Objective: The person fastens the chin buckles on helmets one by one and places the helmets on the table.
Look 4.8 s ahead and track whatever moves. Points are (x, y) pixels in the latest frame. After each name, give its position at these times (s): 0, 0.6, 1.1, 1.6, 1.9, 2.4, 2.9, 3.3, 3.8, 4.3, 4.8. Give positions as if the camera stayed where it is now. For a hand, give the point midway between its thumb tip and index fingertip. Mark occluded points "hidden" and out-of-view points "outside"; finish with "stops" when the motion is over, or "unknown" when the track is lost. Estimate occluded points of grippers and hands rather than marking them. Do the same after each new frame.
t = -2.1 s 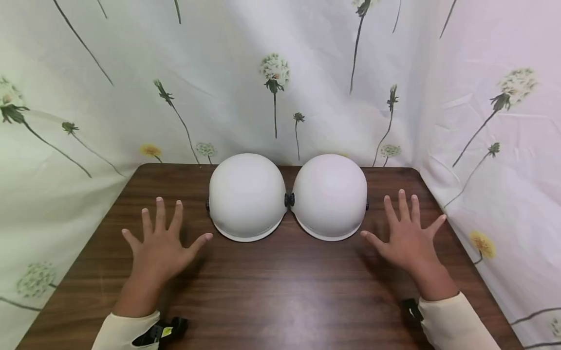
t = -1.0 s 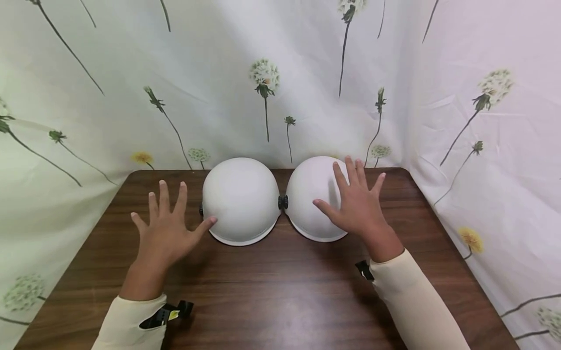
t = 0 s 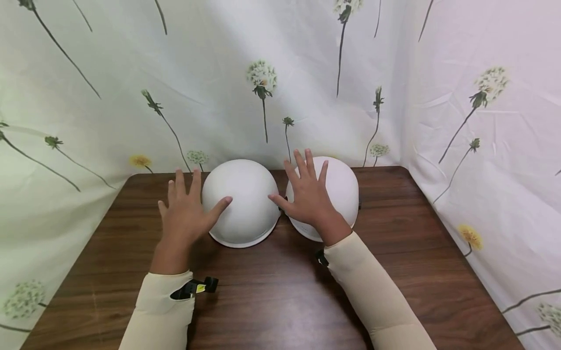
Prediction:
left hand: (201, 182) (213, 185) (217, 186) (219, 189) (219, 189) (216, 188) (212, 187) (210, 191) (208, 194) (202, 195) (205, 188)

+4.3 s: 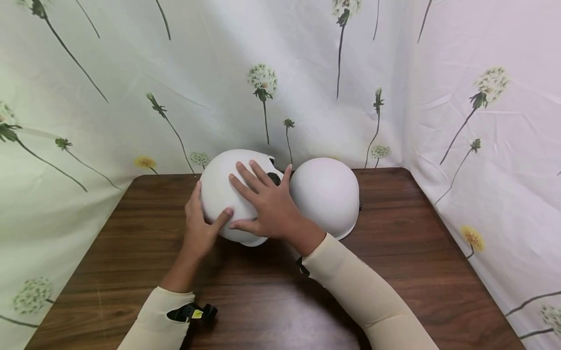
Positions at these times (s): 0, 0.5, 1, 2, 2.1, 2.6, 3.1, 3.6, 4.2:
white helmet with chin strap: (242, 196) (242, 197) (242, 197) (234, 197) (233, 197) (228, 197) (226, 198) (224, 199) (230, 200)
left hand: (204, 195) (207, 188) (217, 183) (210, 188) (208, 189) (201, 190) (192, 186) (204, 189) (198, 187)
right hand: (220, 202) (218, 202) (218, 202) (236, 190) (235, 192) (235, 197) (231, 203) (226, 208) (227, 212)

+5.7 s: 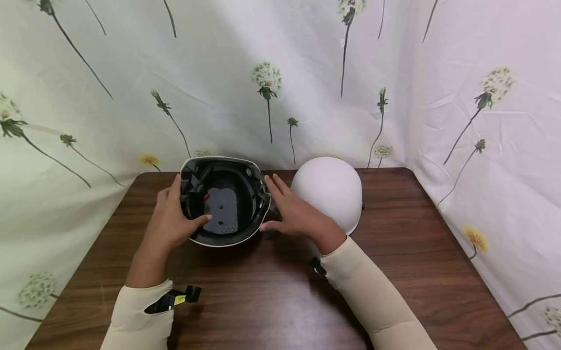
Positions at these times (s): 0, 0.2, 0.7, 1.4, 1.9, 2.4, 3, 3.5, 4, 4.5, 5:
left hand: (183, 194) (185, 196) (189, 199) (197, 195) (195, 203) (195, 208) (190, 201) (181, 196) (173, 187) (190, 194) (187, 196)
right hand: (252, 200) (252, 202) (251, 202) (254, 200) (253, 200) (253, 198) (254, 198) (259, 189) (264, 184) (268, 184) (269, 190)

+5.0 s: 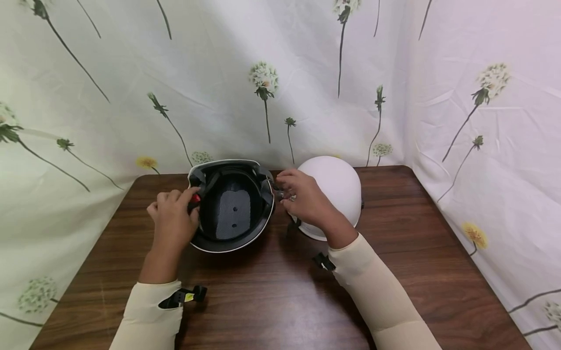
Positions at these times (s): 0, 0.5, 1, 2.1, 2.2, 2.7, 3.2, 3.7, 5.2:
left hand: (185, 198) (184, 195) (180, 190) (183, 189) (186, 191) (180, 191) (175, 177) (175, 182) (185, 187)
right hand: (268, 191) (269, 189) (259, 190) (273, 180) (274, 178) (271, 178) (269, 185) (266, 195) (260, 192)

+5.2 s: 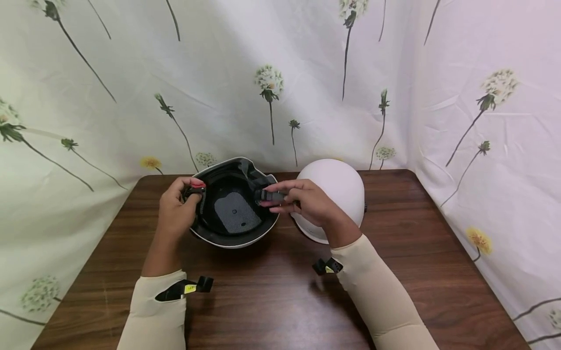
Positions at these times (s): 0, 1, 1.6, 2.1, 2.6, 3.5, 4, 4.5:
left hand: (189, 187) (197, 190) (197, 190) (203, 189) (210, 194) (217, 199) stops
right hand: (264, 194) (253, 195) (246, 194) (238, 192) (231, 194) (229, 198) stops

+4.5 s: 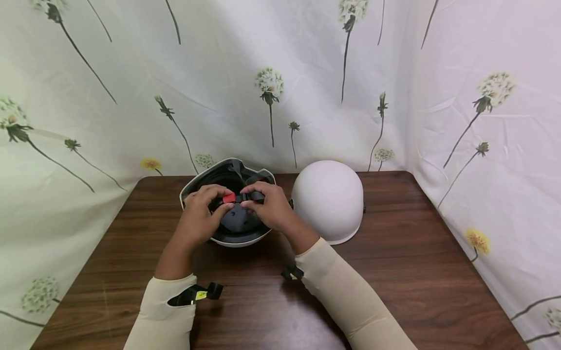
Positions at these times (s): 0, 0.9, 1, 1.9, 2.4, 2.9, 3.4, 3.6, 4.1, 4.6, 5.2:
left hand: (221, 200) (221, 202) (221, 201) (214, 200) (207, 208) (202, 213) (197, 211) (192, 207) (193, 203) (201, 208) (209, 212)
right hand: (229, 199) (226, 202) (227, 201) (236, 196) (248, 198) (254, 196) (253, 195) (252, 194) (253, 189) (249, 192) (253, 189)

